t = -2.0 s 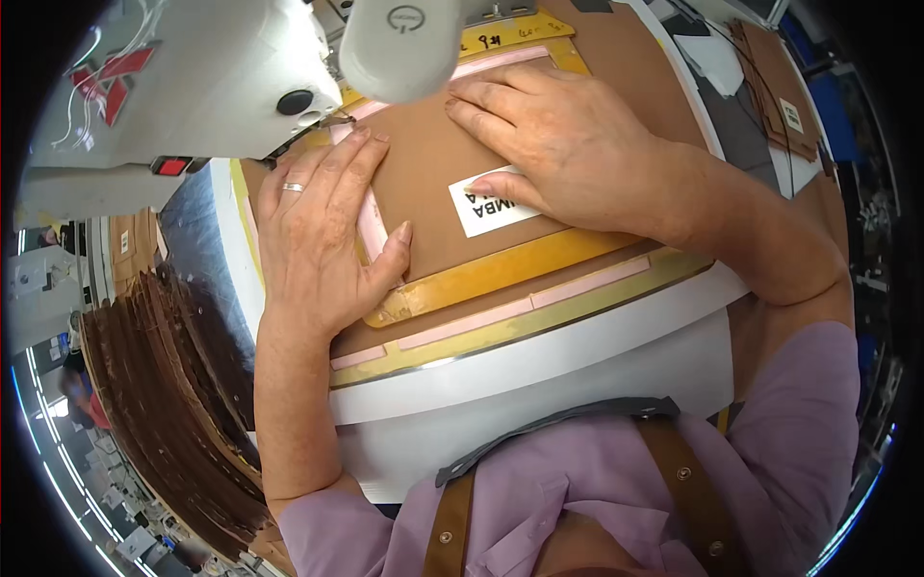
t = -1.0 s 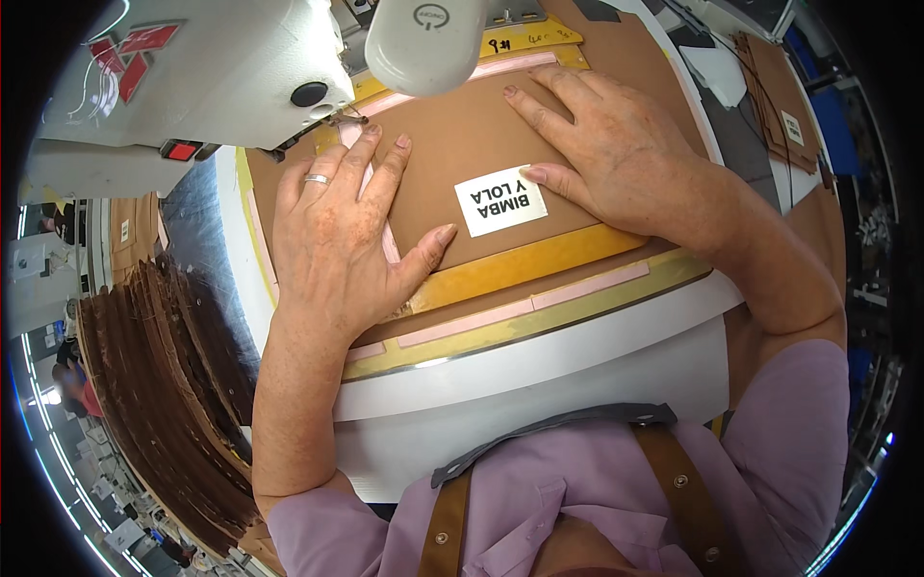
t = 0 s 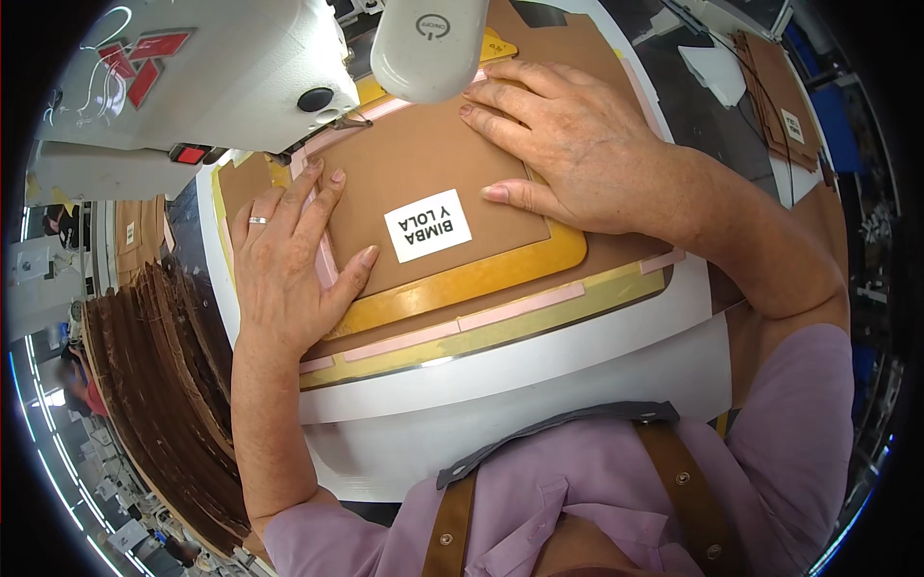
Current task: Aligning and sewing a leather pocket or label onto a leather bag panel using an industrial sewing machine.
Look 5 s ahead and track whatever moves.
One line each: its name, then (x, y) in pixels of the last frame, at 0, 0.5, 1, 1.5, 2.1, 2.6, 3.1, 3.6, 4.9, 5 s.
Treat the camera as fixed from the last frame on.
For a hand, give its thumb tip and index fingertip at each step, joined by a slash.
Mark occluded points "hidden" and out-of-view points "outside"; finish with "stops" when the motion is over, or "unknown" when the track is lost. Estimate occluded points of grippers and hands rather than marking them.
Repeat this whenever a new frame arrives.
brown bag panel with labeled pocket: (411, 176) (366, 195) (326, 221) (341, 223) (345, 230) (351, 218) (353, 219) (358, 235) stops
yellow sewing template frame: (422, 185) (362, 203) (310, 228) (304, 232) (305, 238) (312, 232) (311, 234) (316, 243) (309, 237) (309, 234)
left hand: (365, 252)/(336, 180) (313, 264)/(284, 202) (277, 270)/(248, 227) (358, 219)/(351, 162) (367, 225)/(358, 160) (368, 220)/(360, 162) (365, 223)/(358, 168) (379, 246)/(363, 174) (372, 255)/(367, 197) (372, 258)/(369, 196)
right hand: (485, 186)/(480, 108) (439, 206)/(443, 136) (378, 241)/(380, 158) (403, 245)/(389, 178) (429, 294)/(409, 248) (402, 109)/(405, 86) (421, 100)/(428, 88) (403, 98)/(416, 82) (430, 287)/(418, 276) (433, 289)/(417, 277)

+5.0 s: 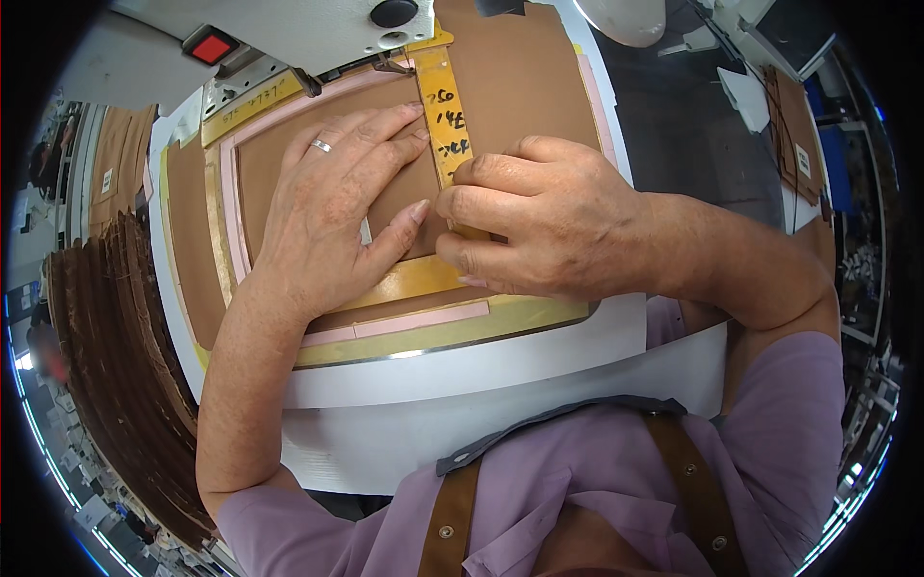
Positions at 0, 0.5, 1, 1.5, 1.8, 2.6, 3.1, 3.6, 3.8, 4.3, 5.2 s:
brown bag panel with labeled pocket: (390, 185) (396, 169) (383, 90) (375, 77) (374, 62) (369, 69) (456, 29) (486, 14) (479, 11) outside outside
yellow sewing template frame: (335, 170) (331, 157) (335, 103) (327, 77) (331, 72) (330, 60) (420, 26) (523, 11) (523, 10) outside (495, 12)
left hand: (408, 211)/(418, 136) (420, 199)/(421, 119) (409, 167)/(411, 115) (378, 165)/(393, 102) (368, 131)/(381, 78) (222, 200)/(212, 158) (284, 210)/(277, 134) (396, 187)/(381, 92) (400, 185)/(387, 96) (394, 180)/(386, 84) (357, 142)/(334, 76)
right hand: (481, 256)/(466, 239) (475, 228)/(465, 220) (466, 194)/(445, 163) (461, 139)/(454, 95) (462, 102)/(457, 67) (471, 97)/(455, 58) (562, 97)/(560, 62) (661, 90)/(652, 56) (657, 93)/(650, 62) (669, 86)/(658, 55) (433, 53)/(430, 32)

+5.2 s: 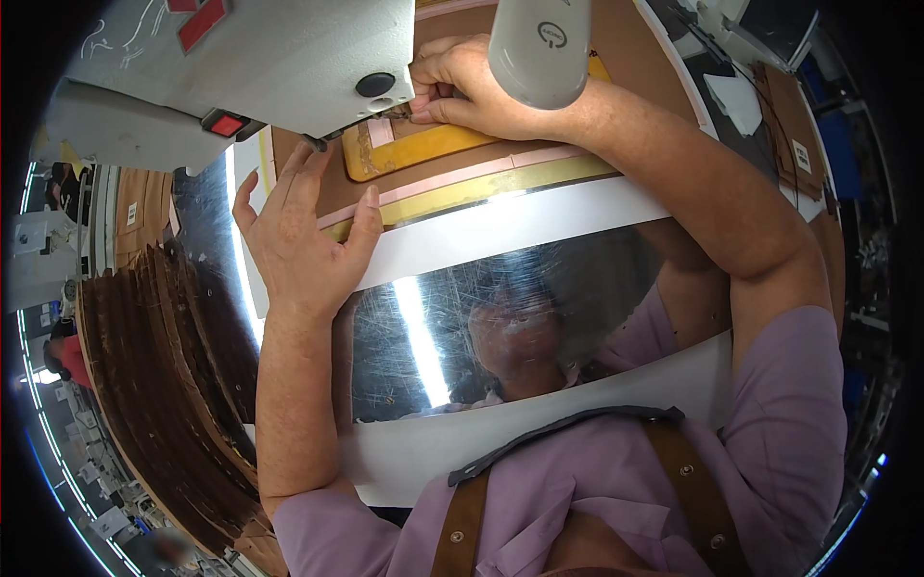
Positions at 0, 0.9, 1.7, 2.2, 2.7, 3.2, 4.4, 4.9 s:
brown bag panel with labeled pocket: (462, 32) (458, 53) stops
left hand: (360, 201)/(335, 144) (332, 217)/(326, 164) (331, 216)/(326, 164) (339, 217)/(328, 169) (342, 218)/(338, 158) (211, 188)/(160, 126) (237, 132)/(152, 110) (233, 127)/(145, 107)
right hand: (419, 115)/(415, 93) (438, 168)/(418, 125) (439, 174)/(426, 120) (439, 168)/(427, 122) (458, 156)/(443, 111) (465, 148)/(451, 109) (451, 137)/(438, 102) (460, 144)/(446, 107)

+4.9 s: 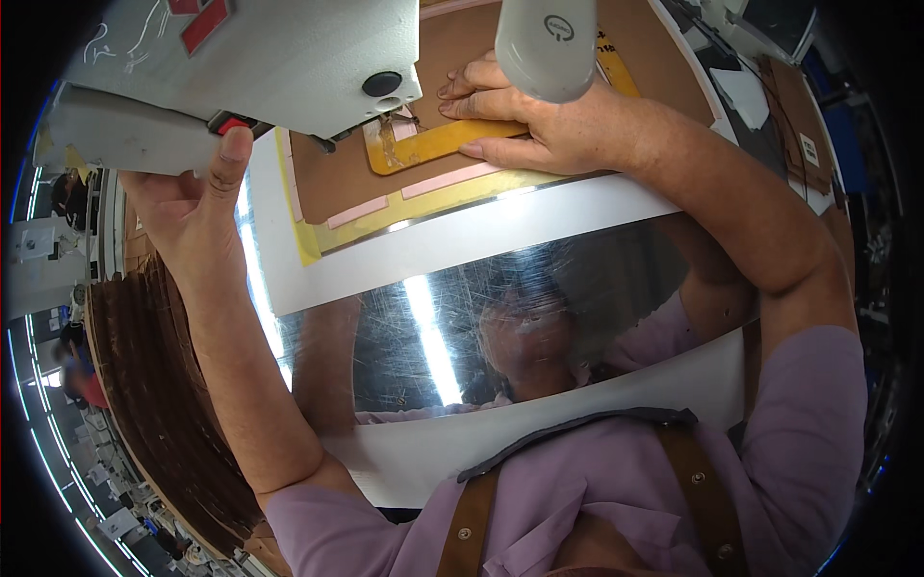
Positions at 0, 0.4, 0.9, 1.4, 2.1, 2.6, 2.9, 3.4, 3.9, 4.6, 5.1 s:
brown bag panel with labeled pocket: (465, 46) (464, 45) (468, 50) (470, 62) (585, 52) (585, 60) (582, 60) (605, 63) (592, 52) (708, 355) (698, 405)
yellow sewing template frame: (484, 66) (483, 69) (482, 72) (489, 64) (497, 47) stops
left hand: (244, 127)/(154, 110) (332, 214)/(277, 167) (383, 205)/(357, 157) (387, 216)/(334, 159) (392, 253)/(339, 184) (381, 258)/(334, 193) (384, 248)/(339, 184) (406, 232)/(356, 167) (393, 225)/(343, 169) (465, 468)/(427, 470) (665, 451)/(646, 403)
right hand: (470, 142)/(455, 105) (471, 143)/(454, 108) (477, 149)/(464, 110) (487, 168)/(475, 108) unknown

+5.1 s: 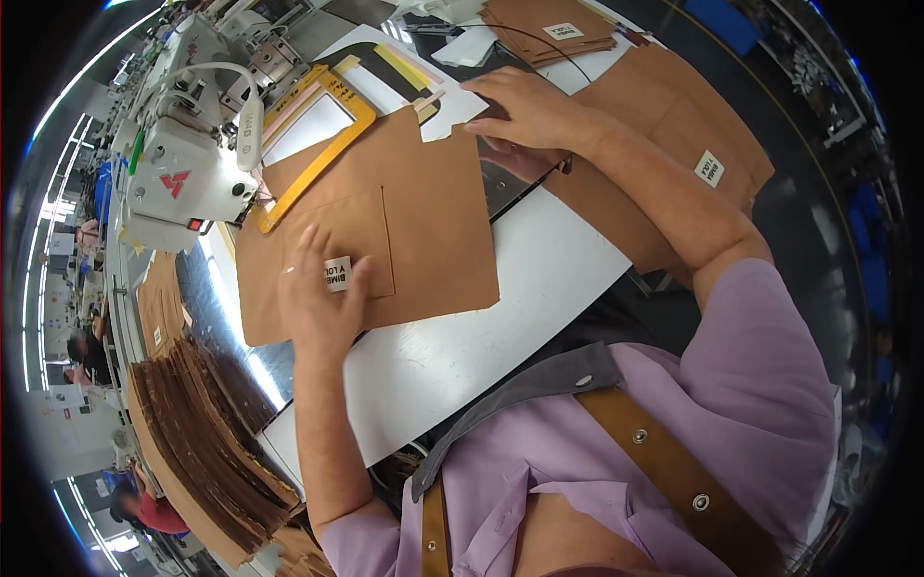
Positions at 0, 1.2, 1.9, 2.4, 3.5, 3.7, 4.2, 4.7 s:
brown bag panel with labeled pocket: (375, 231) (463, 207) (392, 252) (390, 272) (466, 239) (463, 256) (461, 284) (458, 237)
left hand: (355, 260)/(312, 236) (432, 221)/(386, 194) (384, 268)/(347, 230) (379, 283)/(348, 245) (427, 260)/(381, 225) (387, 249)/(353, 223) (366, 253)/(365, 240) (367, 231)/(359, 226)
right hand: (473, 126)/(472, 99) (486, 14)/(487, 2) (362, 67)/(361, 63) (320, 217)/(310, 206) (493, 57)/(505, 49) (540, 151)/(544, 134) (470, 63)/(459, 46) (467, 19)/(465, 14)

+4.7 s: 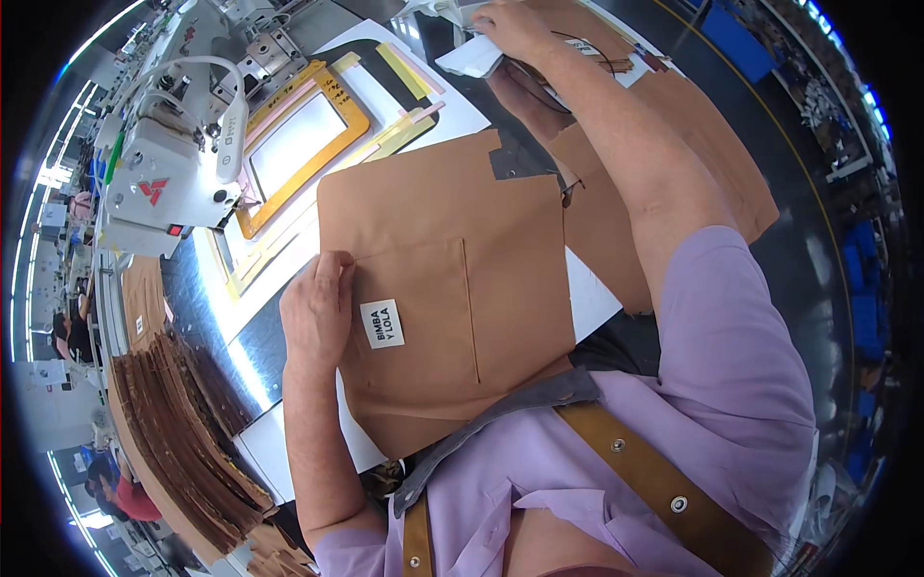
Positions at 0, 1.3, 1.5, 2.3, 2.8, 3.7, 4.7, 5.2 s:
brown bag panel with labeled pocket: (445, 281) (428, 302) (426, 305) (420, 310) (412, 313) (410, 312) (425, 302) (456, 303)
thread snips: hidden hidden hidden (361, 245) (337, 268) (328, 272) hidden hidden
left hand: (348, 269)/(341, 264) (333, 283)/(327, 272) (325, 288)/(321, 283) (316, 292)/(310, 289) (311, 292)/(306, 290) (308, 290)/(304, 288) (222, 331)/(222, 332) (403, 289)/(365, 228)
right hand: (477, 30)/(476, 23) (484, 60)/(486, 56) (490, 62)/(492, 58) (358, 249)/(355, 229) (338, 280)/(339, 252) (326, 287)/(334, 259) (442, 74)/(442, 57) (559, 189)/(554, 164)

